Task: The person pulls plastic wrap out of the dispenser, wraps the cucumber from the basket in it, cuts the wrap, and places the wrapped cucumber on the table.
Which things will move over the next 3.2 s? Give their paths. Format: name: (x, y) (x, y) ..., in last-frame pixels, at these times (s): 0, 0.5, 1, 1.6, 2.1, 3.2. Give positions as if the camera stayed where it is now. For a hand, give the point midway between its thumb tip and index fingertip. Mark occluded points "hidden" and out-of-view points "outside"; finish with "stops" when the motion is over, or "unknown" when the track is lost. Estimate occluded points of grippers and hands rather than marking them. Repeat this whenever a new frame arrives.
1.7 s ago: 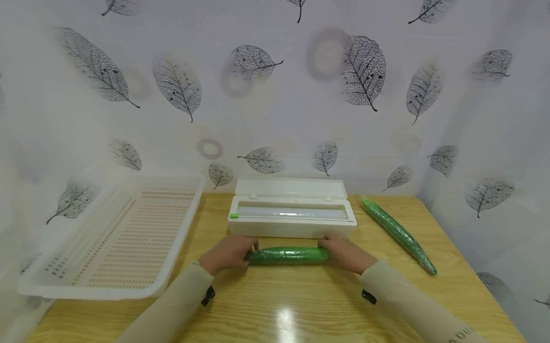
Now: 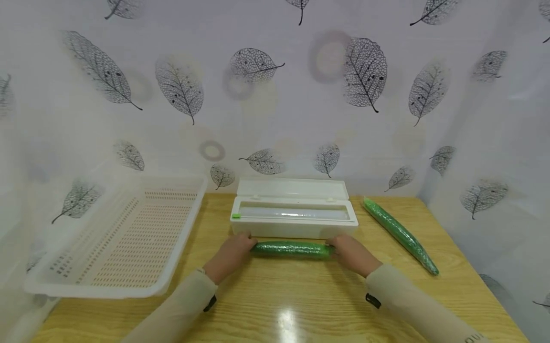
plastic-wrapped green cucumber: (292, 249) (293, 251) (293, 252) (296, 256) (295, 258) (293, 262)
left hand: (251, 247) (254, 245) (252, 246) (261, 257) stops

